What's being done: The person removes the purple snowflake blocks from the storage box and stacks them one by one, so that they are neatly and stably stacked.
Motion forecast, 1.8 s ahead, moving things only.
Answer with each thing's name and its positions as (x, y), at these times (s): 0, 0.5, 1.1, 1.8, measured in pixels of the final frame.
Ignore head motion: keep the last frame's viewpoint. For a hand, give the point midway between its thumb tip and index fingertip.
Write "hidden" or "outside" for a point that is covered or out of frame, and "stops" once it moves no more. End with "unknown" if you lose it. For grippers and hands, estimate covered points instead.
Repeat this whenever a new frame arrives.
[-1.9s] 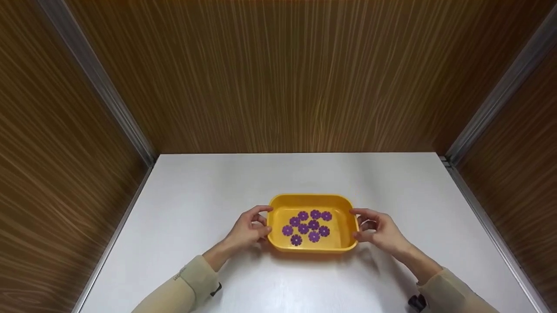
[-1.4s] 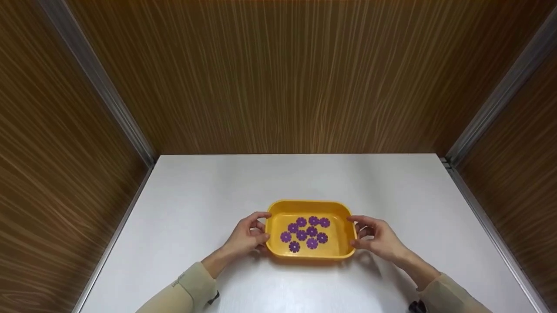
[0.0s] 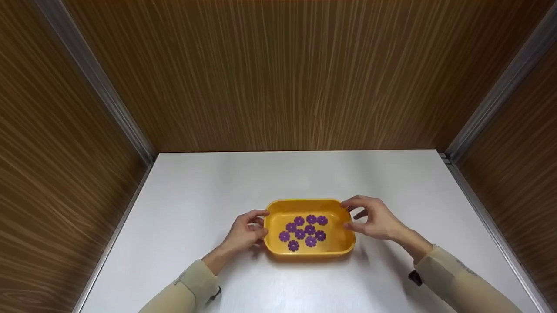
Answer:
right hand: (345, 214) (330, 226) (323, 237) (323, 239)

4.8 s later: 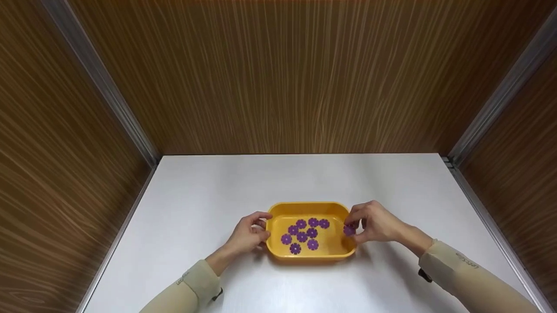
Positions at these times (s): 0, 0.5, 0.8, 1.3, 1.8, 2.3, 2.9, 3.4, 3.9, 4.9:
purple snowflake block: (349, 230) (361, 228) (367, 230) (373, 233) (375, 235) stops
right hand: (351, 232) (364, 228) (370, 231) (376, 234) (377, 238) (377, 237) (375, 231) (364, 222) (347, 221) (329, 221)

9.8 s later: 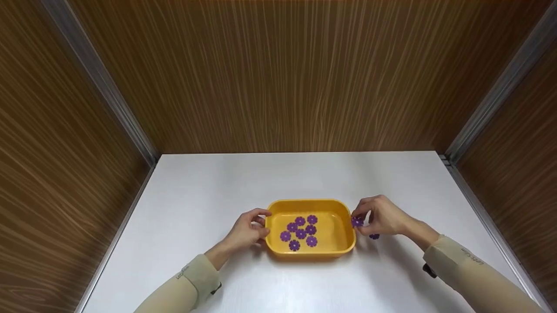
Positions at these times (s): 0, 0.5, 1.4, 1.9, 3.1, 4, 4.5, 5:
purple snowflake block: (357, 222) (366, 222) (374, 231) (374, 232) (374, 232) (374, 236) (374, 236) hidden
right hand: (359, 222) (369, 222) (377, 234) (375, 234) (375, 233) (354, 219) (339, 222) (331, 228)

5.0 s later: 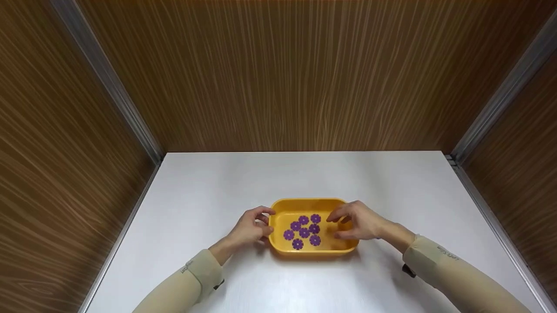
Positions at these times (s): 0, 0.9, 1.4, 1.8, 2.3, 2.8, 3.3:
right hand: (335, 227) (325, 233) (320, 237) (317, 241) stops

